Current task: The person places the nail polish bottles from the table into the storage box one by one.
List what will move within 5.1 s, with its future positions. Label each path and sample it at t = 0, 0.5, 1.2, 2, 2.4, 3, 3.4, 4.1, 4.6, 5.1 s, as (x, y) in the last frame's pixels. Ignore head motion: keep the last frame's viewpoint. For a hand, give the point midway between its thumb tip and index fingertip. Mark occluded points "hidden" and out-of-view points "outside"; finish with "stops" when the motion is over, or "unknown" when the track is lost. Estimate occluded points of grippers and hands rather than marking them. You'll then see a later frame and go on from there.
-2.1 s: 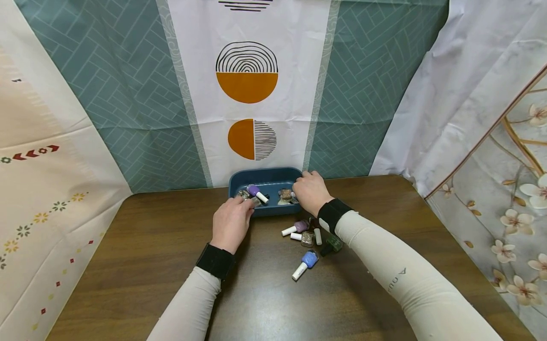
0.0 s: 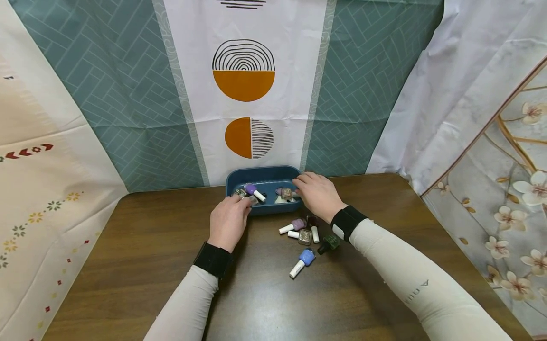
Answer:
right hand: (293, 187) (296, 193) (302, 201) (312, 209) (317, 214) (320, 221) (322, 225) (324, 238) (324, 241) (325, 244)

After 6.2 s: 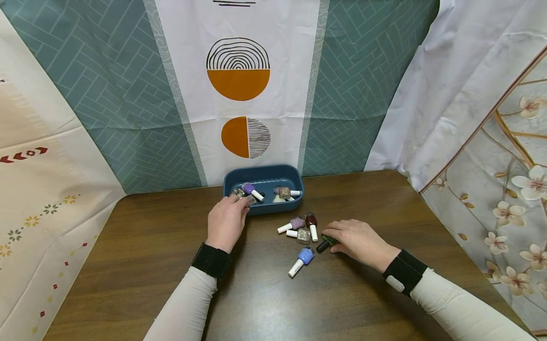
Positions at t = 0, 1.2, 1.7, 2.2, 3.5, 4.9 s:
dark green nail polish bottle with black cap: (326, 242) (327, 243) (328, 241) (328, 239) (321, 225) (307, 206)
right hand: (325, 243) (326, 243) (327, 241) (327, 240) (318, 227) (306, 207)

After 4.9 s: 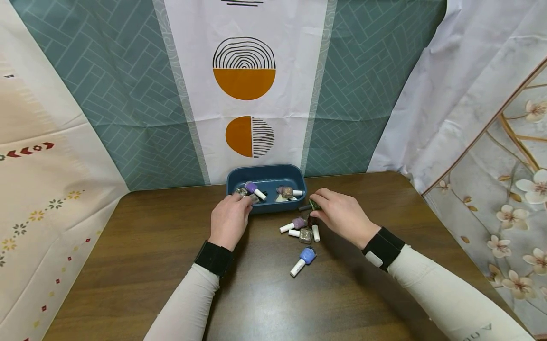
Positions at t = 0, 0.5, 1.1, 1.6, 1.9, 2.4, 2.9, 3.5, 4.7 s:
dark green nail polish bottle with black cap: (310, 206) (307, 200) (299, 196) (296, 191) (293, 190) stops
right hand: (309, 207) (306, 201) (299, 195) (295, 191) (293, 191) (290, 189) (290, 190) (290, 191) (290, 194)

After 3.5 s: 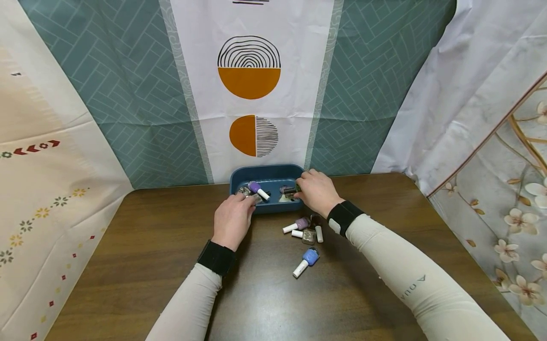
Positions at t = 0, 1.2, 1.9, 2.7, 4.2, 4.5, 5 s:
right hand: (294, 191) (294, 195) (294, 195) (293, 191) (295, 203) stops

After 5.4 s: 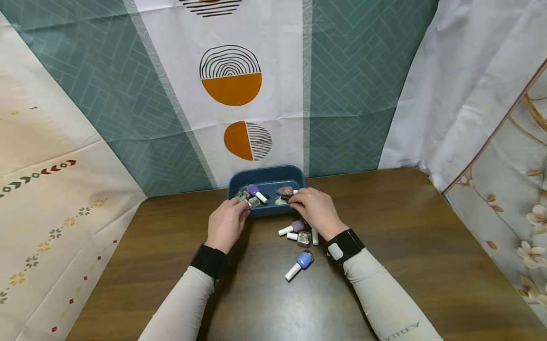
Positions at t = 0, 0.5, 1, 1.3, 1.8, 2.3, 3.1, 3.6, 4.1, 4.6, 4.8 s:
left hand: (246, 212) (246, 212) (247, 212) (247, 212) (246, 212) (250, 218) (271, 251) (286, 269) (291, 274) stops

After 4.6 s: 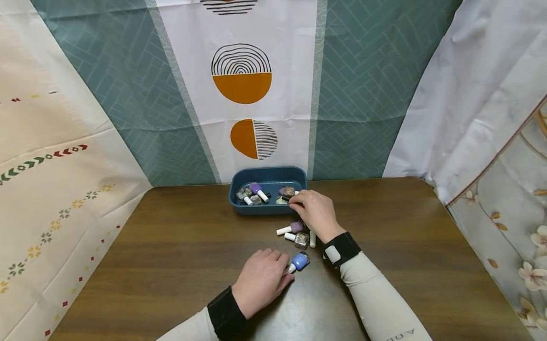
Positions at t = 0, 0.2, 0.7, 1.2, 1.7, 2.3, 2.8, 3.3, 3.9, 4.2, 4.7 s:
blue nail polish bottle with white cap: (297, 263) (297, 264) (296, 265) (297, 267) (295, 264) (287, 255) (279, 240) (273, 224) (273, 211) (269, 204) (267, 194)
left hand: (286, 273) (285, 273) (282, 274) (281, 274) (281, 274) (273, 265) (265, 251) (261, 236) (261, 222) (259, 214) (257, 202)

